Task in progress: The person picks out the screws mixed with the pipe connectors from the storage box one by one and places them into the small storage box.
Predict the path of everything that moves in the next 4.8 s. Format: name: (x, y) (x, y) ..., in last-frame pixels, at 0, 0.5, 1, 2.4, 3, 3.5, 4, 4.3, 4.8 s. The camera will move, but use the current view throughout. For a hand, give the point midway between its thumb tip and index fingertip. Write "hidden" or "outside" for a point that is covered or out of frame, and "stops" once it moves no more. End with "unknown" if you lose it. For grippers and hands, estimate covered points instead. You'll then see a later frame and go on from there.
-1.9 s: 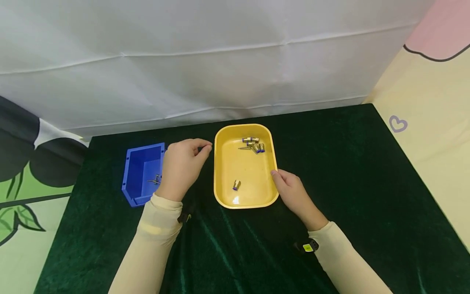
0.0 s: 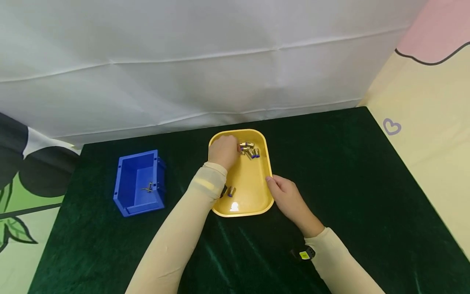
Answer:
small metal screw: hidden hidden (199, 157) (146, 184) (147, 187) stops
left hand: (231, 150) (228, 147) (192, 159) (137, 183) (137, 183) (180, 162) (224, 146) (235, 146) (230, 149)

